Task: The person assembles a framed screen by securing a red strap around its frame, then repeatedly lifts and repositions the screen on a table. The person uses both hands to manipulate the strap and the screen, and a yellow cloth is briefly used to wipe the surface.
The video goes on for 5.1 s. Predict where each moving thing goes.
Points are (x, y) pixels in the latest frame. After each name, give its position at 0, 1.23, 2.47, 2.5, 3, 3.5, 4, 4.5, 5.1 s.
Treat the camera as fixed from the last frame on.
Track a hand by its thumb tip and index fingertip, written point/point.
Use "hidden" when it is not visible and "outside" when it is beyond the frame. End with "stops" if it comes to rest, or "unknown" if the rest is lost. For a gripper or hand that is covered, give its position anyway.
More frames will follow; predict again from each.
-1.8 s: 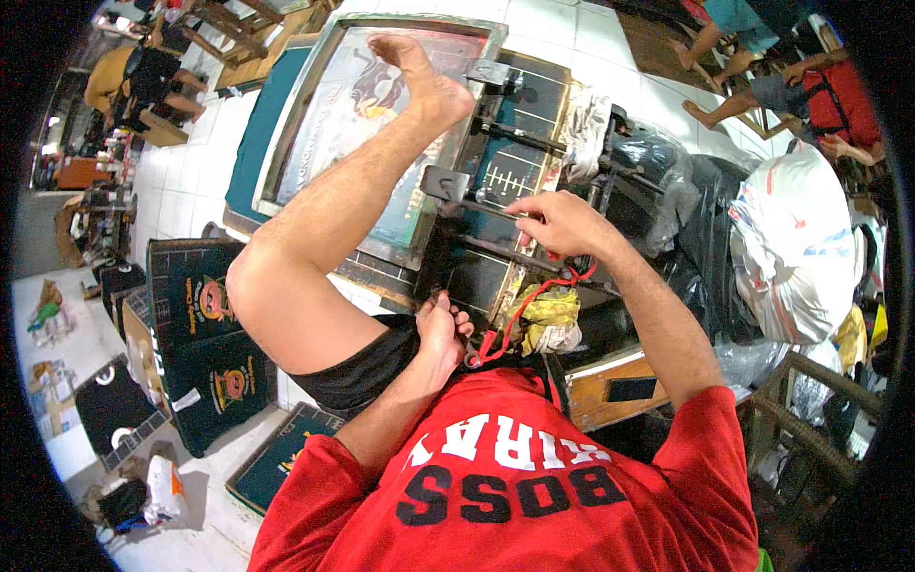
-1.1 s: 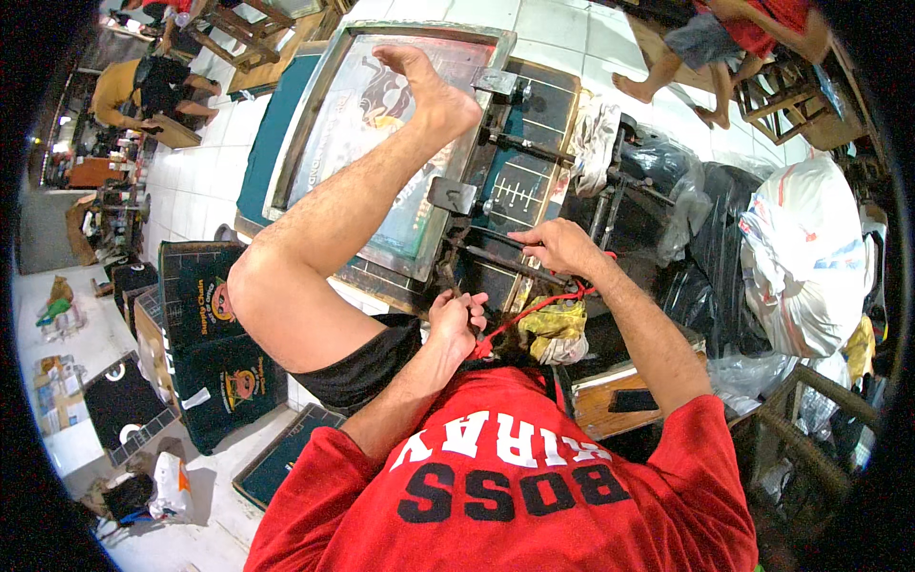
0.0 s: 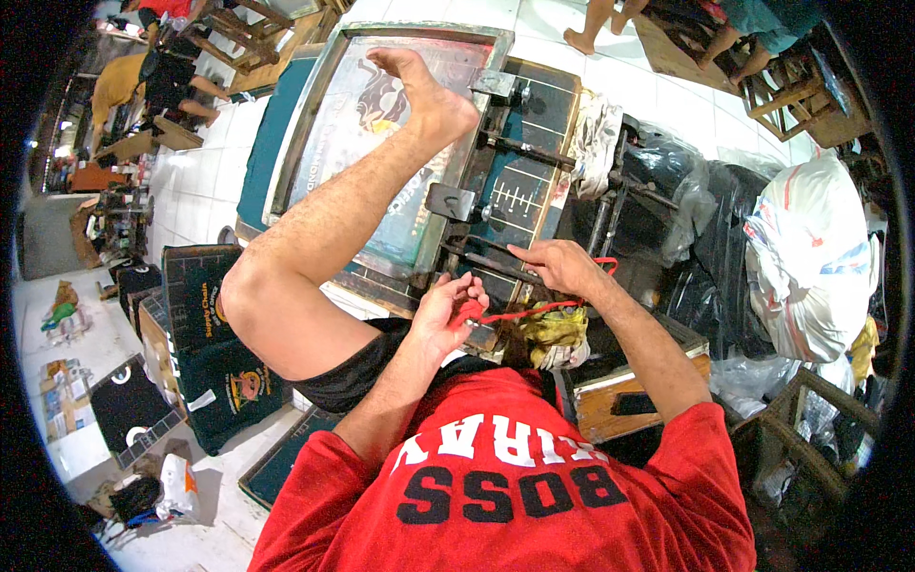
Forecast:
red strap: (532, 310) hidden hidden hidden (589, 265) (581, 297) (583, 298) (585, 301) (574, 299)
metal wrench: (495, 247) (494, 225) (497, 232) (496, 235) (570, 150) (535, 119) (535, 125) (539, 131) (526, 114)
metal wrench: (465, 286) (484, 271) (492, 269) (491, 272) (499, 257) (498, 165) (512, 167) (523, 165) (535, 176)
left hand: (471, 277)/(463, 273) (517, 274)/(465, 280) (519, 279)/(472, 281) (517, 280)/(471, 282) (529, 281)/(528, 269) (527, 177)/(522, 171) (552, 162)/(528, 163) (556, 157)/(538, 158) (575, 181)/(510, 175)
right hand: (531, 267)/(510, 247) (518, 266)/(521, 254) (512, 269)/(510, 243) (515, 268)/(512, 244) (597, 168)/(587, 158) (565, 126)/(557, 119) (580, 135)/(560, 124) (586, 147)/(559, 132) (537, 103)/(540, 102)

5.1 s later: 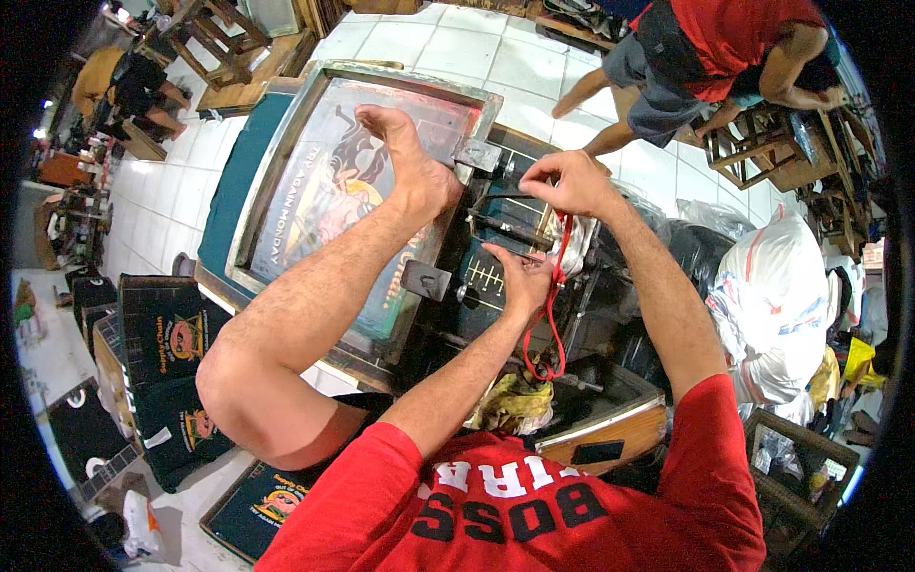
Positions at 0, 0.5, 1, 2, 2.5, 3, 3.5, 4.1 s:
red strap: (545, 376) (547, 374) (554, 367) (545, 375) (546, 372) (553, 366) (557, 373) (547, 356)
metal wrench: (512, 196) (511, 188) (518, 189) (511, 186) (567, 195) (673, 310) (664, 331) (581, 326)
metal wrench: (509, 250) (495, 245) (501, 230) (497, 230) (480, 239) (490, 243) (519, 250) (537, 298)
left hand: (549, 258)/(483, 246) (544, 261)/(519, 241) (581, 261)/(572, 224) (553, 261)/(528, 269) (542, 256)/(519, 256) (552, 248)/(521, 256) (547, 251)/(521, 263) (543, 299)/(534, 307)
right hand: (526, 187)/(527, 184) (504, 159)/(508, 172) (525, 150)/(501, 157) (521, 184)/(525, 179) (596, 217)/(593, 216) (682, 340)/(675, 342) (665, 347)/(656, 351) (613, 329)/(607, 325)

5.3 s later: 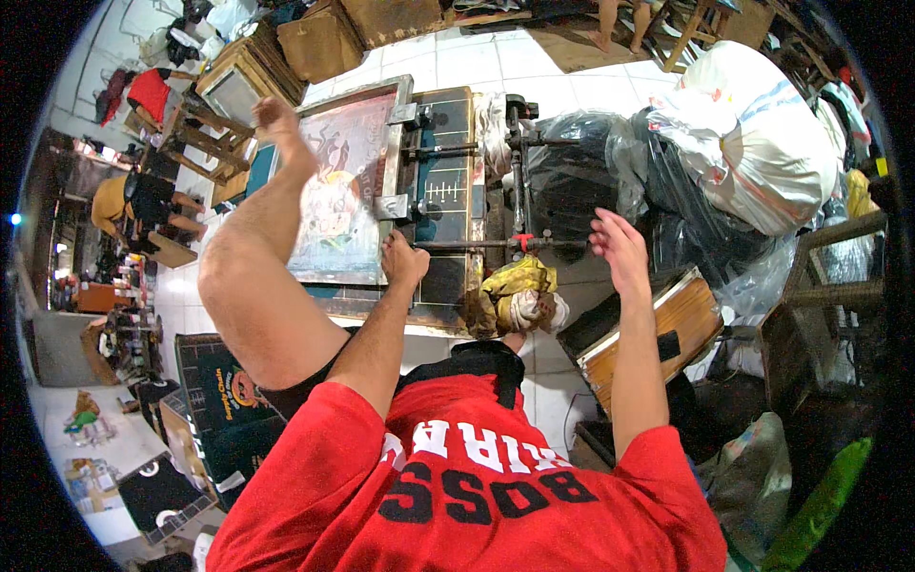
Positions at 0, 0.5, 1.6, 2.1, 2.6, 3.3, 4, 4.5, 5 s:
metal-framed printing screen: (340, 193) (340, 193) (315, 196) (310, 202) (314, 188) (246, 155) (256, 54) (286, 31) (312, 12)
board with dark teal printed T-shirt: (263, 169) (263, 169) (263, 169) (263, 169) (263, 169) (263, 169) (255, 192) (268, 198) (288, 200)
left hand: (416, 250)/(393, 231) (401, 256)/(393, 240) (261, 383)/(264, 380) (225, 345)/(228, 343) (204, 243)/(208, 241) (269, 153)/(276, 148) (284, 145)/(295, 129) (288, 148)/(293, 131) (295, 151)/(299, 133)
right hand: (608, 218)/(598, 212) (635, 301)/(631, 296) (301, 275)/(310, 265) (307, 210)/(317, 203) (284, 231)/(292, 227) (220, 211)/(219, 208) (127, 132)/(137, 137) (117, 91)/(123, 87) (112, 82)/(116, 98)

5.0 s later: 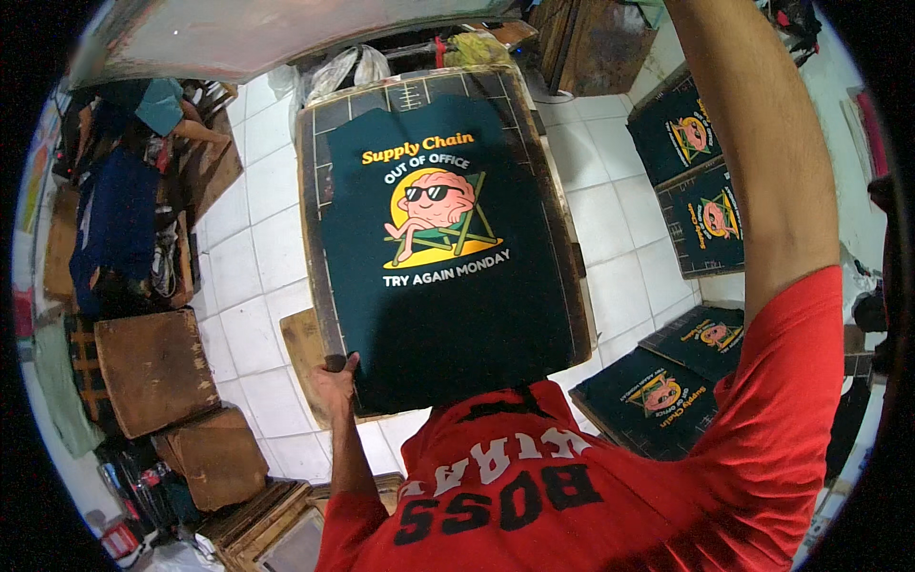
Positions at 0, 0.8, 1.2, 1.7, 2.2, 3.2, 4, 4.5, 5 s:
metal-framed printing screen: (257, 26) (413, 222) stops
board with dark teal printed T-shirt: (440, 240) (441, 280) (441, 280) (449, 256) (439, 243) (435, 247) (436, 257) (435, 254) (445, 248)
left hand: (356, 355)/(330, 368) (322, 387)/(307, 394) (320, 433)/(314, 439) (340, 373)/(333, 375) (345, 385)/(323, 368) (350, 393)/(332, 381) (354, 391)/(322, 376) (350, 371)/(334, 358) (404, 353)/(367, 348)
right hand: outside (473, 314)/(482, 291) (483, 294)/(492, 273) (564, 256)/(572, 250) (567, 257)/(569, 254) (575, 262)/(578, 256) (568, 263)/(571, 256) (561, 256)/(565, 253) (565, 182)/(563, 183)

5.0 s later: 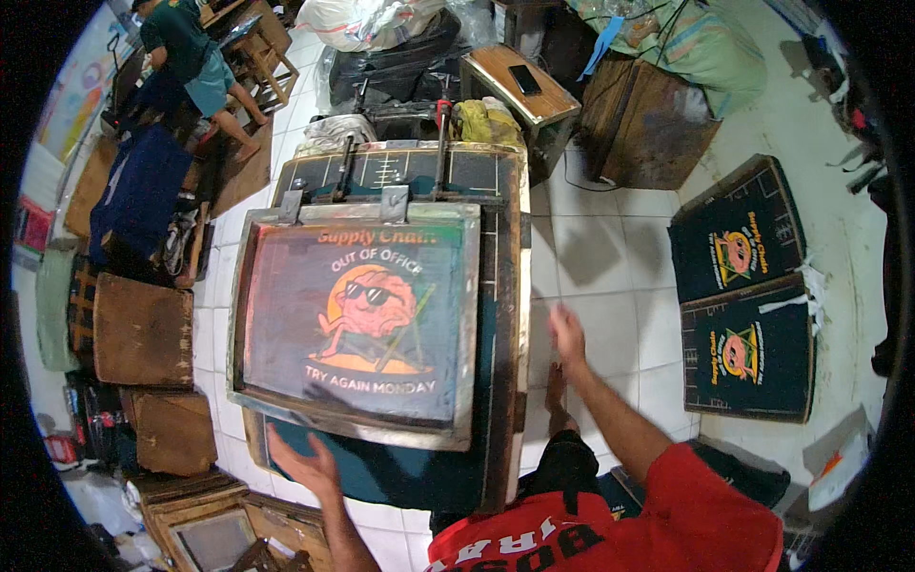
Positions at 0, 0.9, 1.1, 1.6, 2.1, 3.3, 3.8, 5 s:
stained yellow cloth: (486, 123) (526, 56) (540, 86) (533, 65) (481, 93) (493, 115) stops
stained white rag: (337, 134) (337, 134) (337, 134) (337, 134) (337, 134) (294, 40) (411, 109) (363, 130)
left hand: (309, 440)/(269, 426) (504, 309)/(477, 293) (516, 200)/(497, 188) (514, 143)/(507, 147) (537, 149)/(529, 148) (619, 252)/(613, 258) (589, 257)/(575, 264) unknown
right hand: (549, 306)/(552, 304) (506, 15)/(507, 19) (526, 53)/(525, 61) (540, 60)/(531, 72) (502, 90)/(482, 97) outside/(273, 7) (367, 105)/(343, 100) (538, 409)/(534, 410)

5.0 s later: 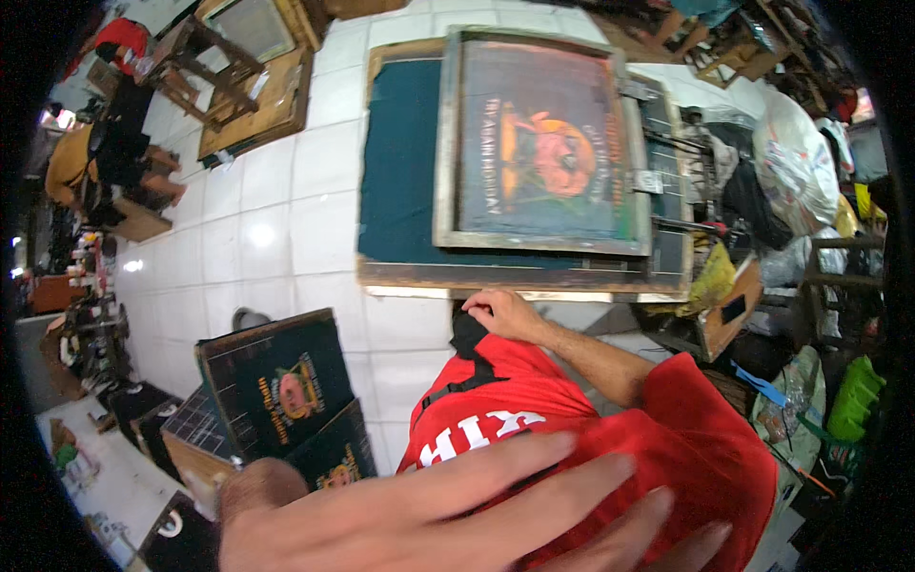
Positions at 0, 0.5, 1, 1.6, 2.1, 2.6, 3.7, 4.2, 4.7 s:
left hand: outside/(686, 545) (226, 198)/(237, 173) (312, 90)/(332, 79) (428, 73)/(424, 75) (429, 74)/(430, 80) (428, 73)/(429, 78) (437, 67)/(432, 73) stops
right hand: (472, 313)/(469, 310) (418, 216)/(415, 210) (480, 303)/(493, 327) (467, 301)/(467, 309) (466, 295)/(466, 302) (465, 293)/(466, 299) (475, 288)/(475, 296) (475, 288)/(475, 297) (477, 296)/(474, 302)

